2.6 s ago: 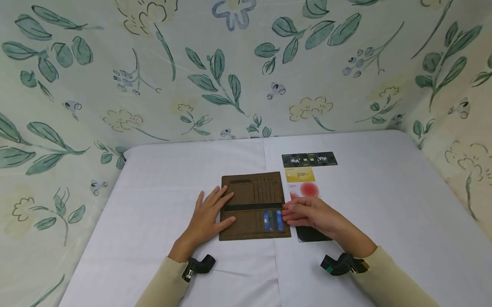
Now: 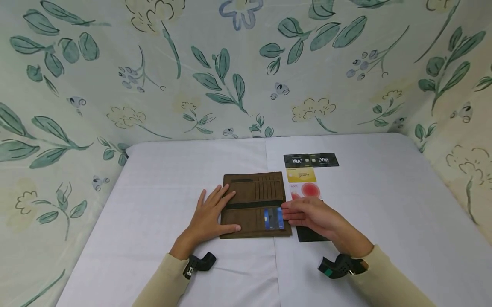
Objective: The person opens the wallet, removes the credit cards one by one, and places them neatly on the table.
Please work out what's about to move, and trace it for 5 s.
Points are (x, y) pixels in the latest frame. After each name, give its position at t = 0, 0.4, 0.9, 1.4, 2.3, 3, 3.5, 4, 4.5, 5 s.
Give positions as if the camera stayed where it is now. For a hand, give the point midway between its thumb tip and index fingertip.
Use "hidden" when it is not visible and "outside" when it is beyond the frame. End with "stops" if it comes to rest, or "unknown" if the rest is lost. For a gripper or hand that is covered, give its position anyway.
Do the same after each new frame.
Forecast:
right hand: (288, 205) (288, 208) (285, 210) (283, 212) (284, 214) stops

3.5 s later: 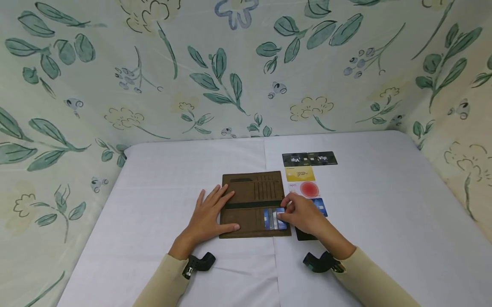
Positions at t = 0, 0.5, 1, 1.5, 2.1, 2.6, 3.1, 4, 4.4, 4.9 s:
right hand: (284, 212) (285, 212) (287, 213) (285, 214) (287, 213) (288, 214) (289, 215) (291, 214) (293, 213) (298, 213)

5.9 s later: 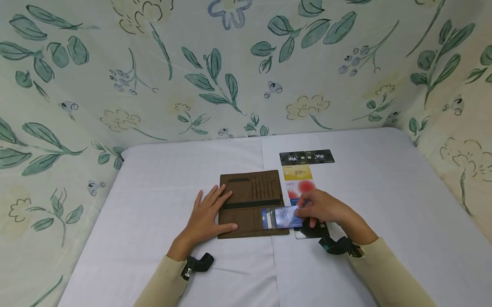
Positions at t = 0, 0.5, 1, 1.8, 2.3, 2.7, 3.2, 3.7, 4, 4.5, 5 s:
blue VIP card: (289, 217) (291, 216) (291, 213) (301, 191) (314, 175) (325, 170) (327, 170) (329, 170) stops
right hand: (300, 213) (303, 213) (304, 208) (317, 184) (332, 171) (343, 168) (347, 167) (349, 167) (350, 170) stops

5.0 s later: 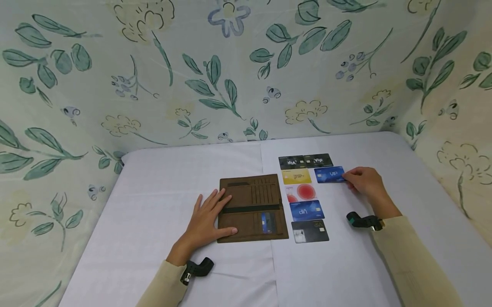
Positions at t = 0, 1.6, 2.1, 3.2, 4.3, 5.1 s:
right hand: (351, 175) (348, 176) (348, 176) (346, 176) (315, 190) (287, 210)

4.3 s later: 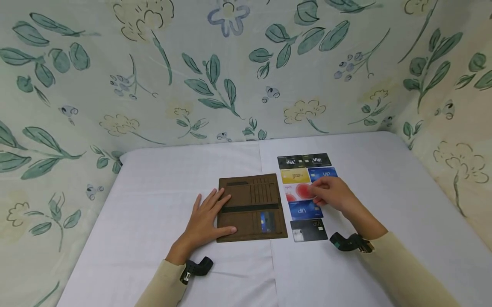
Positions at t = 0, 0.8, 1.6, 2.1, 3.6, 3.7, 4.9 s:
right hand: (314, 189) (286, 209) (282, 213) (281, 212) (273, 214) stops

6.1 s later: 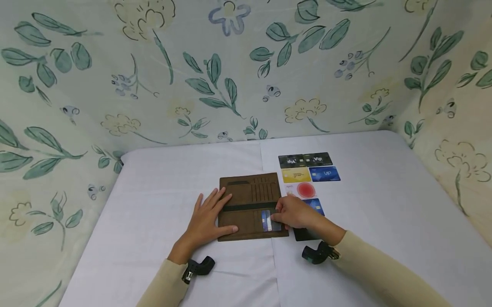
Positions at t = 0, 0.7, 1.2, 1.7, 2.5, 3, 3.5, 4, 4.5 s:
right hand: (278, 218) (280, 220) (281, 220) (282, 220) (284, 221) (282, 221) (286, 221) (291, 221) (294, 218)

